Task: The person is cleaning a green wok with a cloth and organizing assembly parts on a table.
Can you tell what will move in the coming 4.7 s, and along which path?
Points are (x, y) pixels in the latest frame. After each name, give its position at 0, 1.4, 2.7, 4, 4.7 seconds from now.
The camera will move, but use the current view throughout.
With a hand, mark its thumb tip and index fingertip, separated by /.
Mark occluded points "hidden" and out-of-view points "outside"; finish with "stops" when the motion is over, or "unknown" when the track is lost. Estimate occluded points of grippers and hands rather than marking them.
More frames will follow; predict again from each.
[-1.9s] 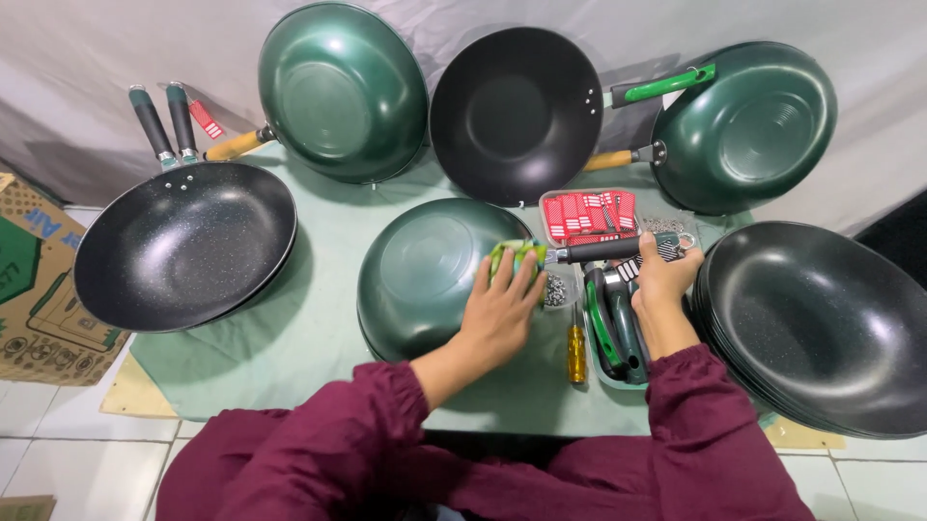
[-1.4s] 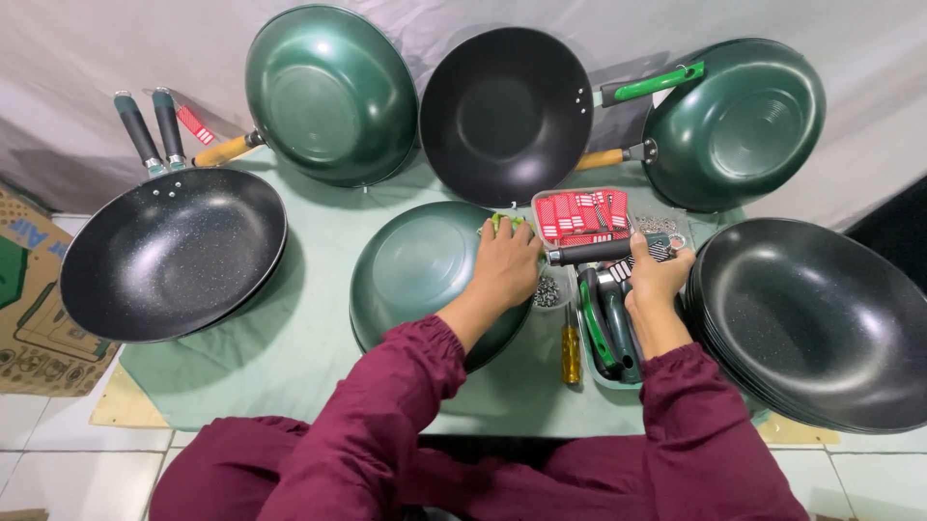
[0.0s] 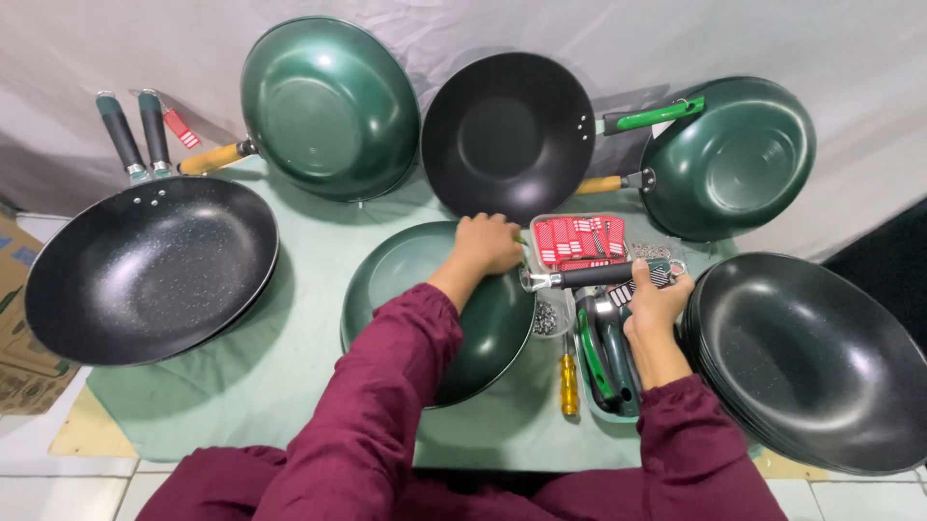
green and yellow patterned cloth: (513, 234) (345, 329) (486, 230) (460, 295) (393, 283)
left hand: (516, 244)/(517, 236) (354, 345)/(332, 327) (504, 254)/(509, 234) (472, 327)/(476, 293) (398, 306)/(392, 274)

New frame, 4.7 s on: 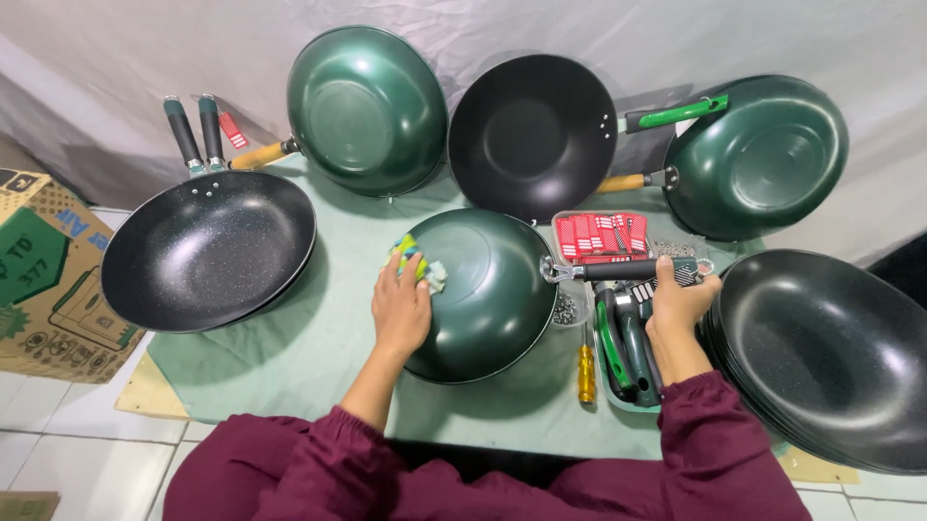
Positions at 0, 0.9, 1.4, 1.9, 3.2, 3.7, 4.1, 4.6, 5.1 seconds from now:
green wok with black and green handle: (472, 295) (465, 292) (464, 295) (469, 297) (464, 294) (460, 296) (453, 294) stops
green and yellow patterned cloth: (419, 265) (521, 235) (529, 216) (443, 210) (478, 331) (544, 257) (592, 259) (681, 257) (572, 265)
left hand: (423, 287)/(419, 257) (539, 265)/(545, 252) (533, 214)/(529, 216) (440, 210)/(437, 208) (514, 366)/(500, 323) (560, 285)/(572, 260) (602, 275)/(609, 254) (681, 278)/(702, 258) (573, 287)/(586, 263)
right hand: (658, 256)/(694, 273) (663, 249)/(700, 260) (664, 249)/(700, 259) (663, 247)/(697, 258) (667, 257)/(696, 267) (674, 262)/(695, 274) (712, 281)/(693, 278) stops

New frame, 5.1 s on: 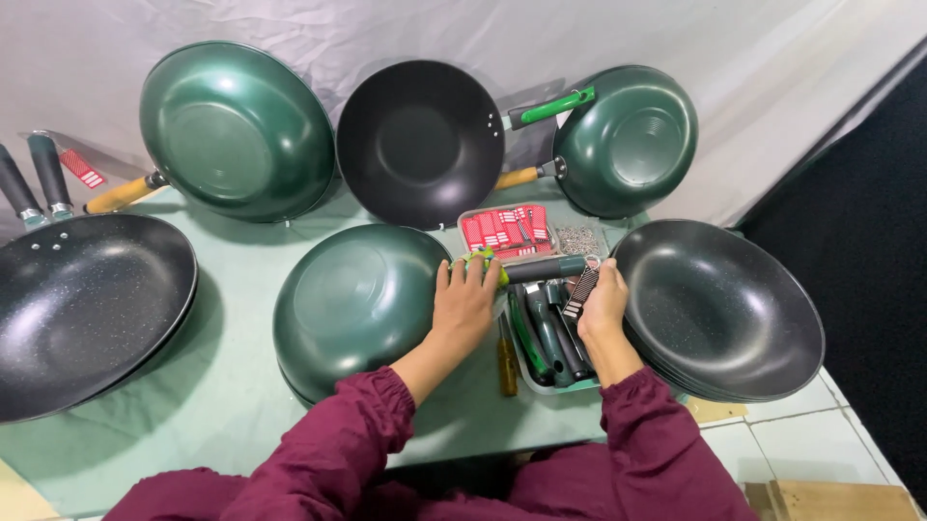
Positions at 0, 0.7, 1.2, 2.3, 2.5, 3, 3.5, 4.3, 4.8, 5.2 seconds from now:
green and yellow patterned cloth: (482, 265) (554, 257) (471, 270) (491, 267) (475, 269) (565, 255) (507, 264) (473, 272) (559, 257) (550, 256)
left hand: (487, 286)/(495, 261) (562, 284)/(581, 254) (474, 296)/(486, 265) (497, 290)/(505, 262) (483, 289)/(492, 262) (585, 272)/(586, 254) (511, 286)/(524, 261) (472, 293)/(483, 271) (570, 269)/(579, 253) (563, 275)/(571, 258)

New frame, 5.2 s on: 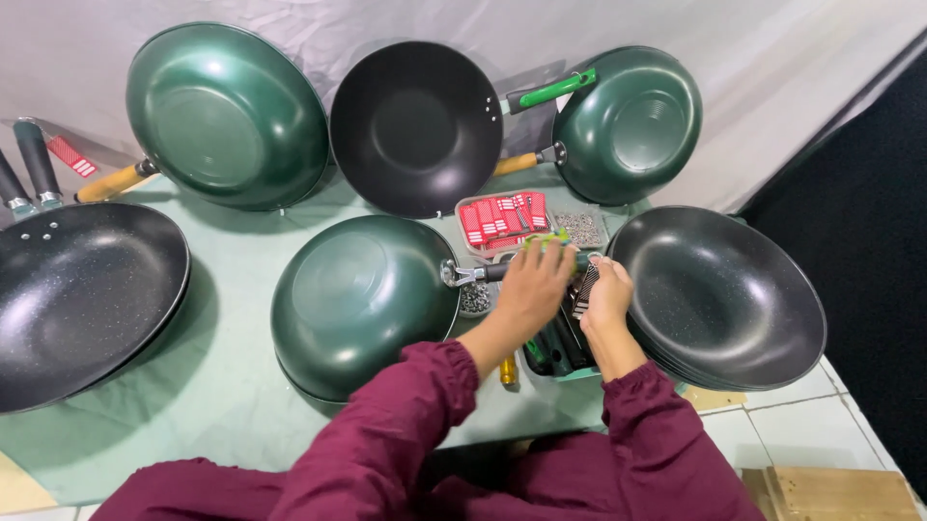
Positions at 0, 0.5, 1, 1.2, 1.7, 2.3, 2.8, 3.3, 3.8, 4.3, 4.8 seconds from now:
green and yellow patterned cloth: (547, 245) (462, 264) (546, 251) (569, 244) (495, 260) (466, 274) (515, 260) (581, 250) (481, 264) (474, 296) (445, 358)
left hand: (561, 264)/(569, 247) (472, 281)/(479, 261) (569, 264)/(569, 250) (592, 263)/(597, 249) (512, 278)/(519, 259) (470, 294)/(482, 281) (516, 278)/(530, 257) (597, 275)/(604, 264) (487, 277)/(497, 265) (479, 325)/(488, 317) (445, 387)/(454, 382)

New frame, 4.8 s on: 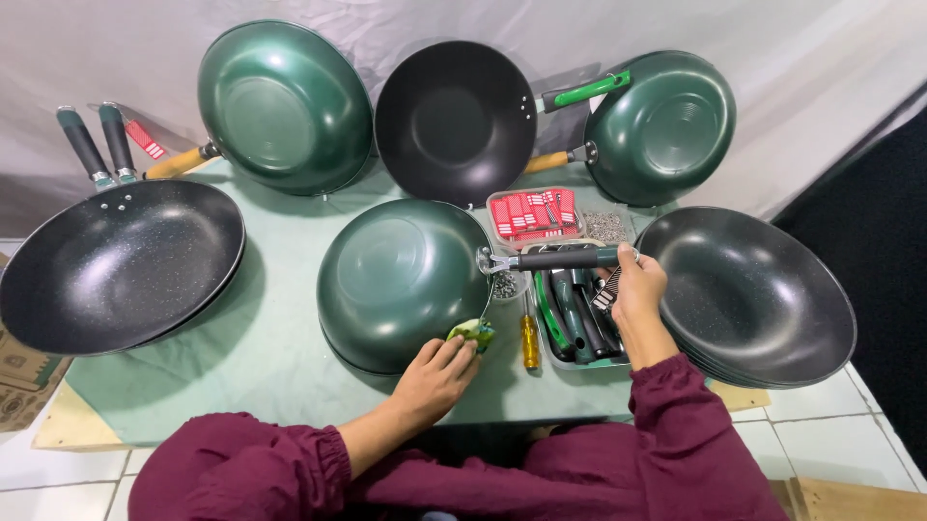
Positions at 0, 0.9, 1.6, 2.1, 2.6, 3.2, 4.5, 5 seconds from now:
green wok with black and green handle: (404, 287) (403, 280) (400, 280) (382, 273) (338, 256) (360, 252) (130, 255) (81, 258)
green and yellow patterned cloth: (471, 336) (509, 315) (486, 331) stops
left hand: (470, 362)/(478, 358) (521, 340)/(530, 325) (443, 346)/(452, 311) (354, 360)/(319, 304) (307, 338)/(264, 282) (287, 324)/(274, 281) (106, 376)/(54, 367) (58, 350)/outside
right hand: (627, 244)/(627, 256) (628, 238)/(628, 252) (633, 228)/(634, 241) (628, 183)/(630, 200) (606, 154)/(600, 142) (455, 256)/(472, 250) (295, 246)/(294, 231) (233, 245)/(233, 233)

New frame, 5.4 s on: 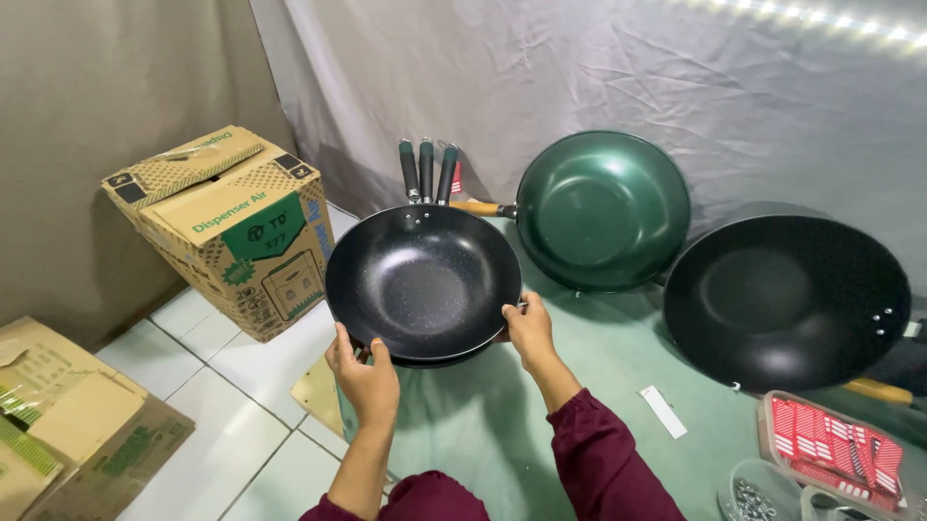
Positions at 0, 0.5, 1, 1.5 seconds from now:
left hand: (373, 341)/(336, 326) (379, 348)/(348, 327) (378, 349)/(343, 333) (439, 361)/(423, 338)
right hand: (508, 307)/(510, 299) (502, 312)/(512, 304) (502, 312)/(515, 304) (557, 358)/(545, 360)

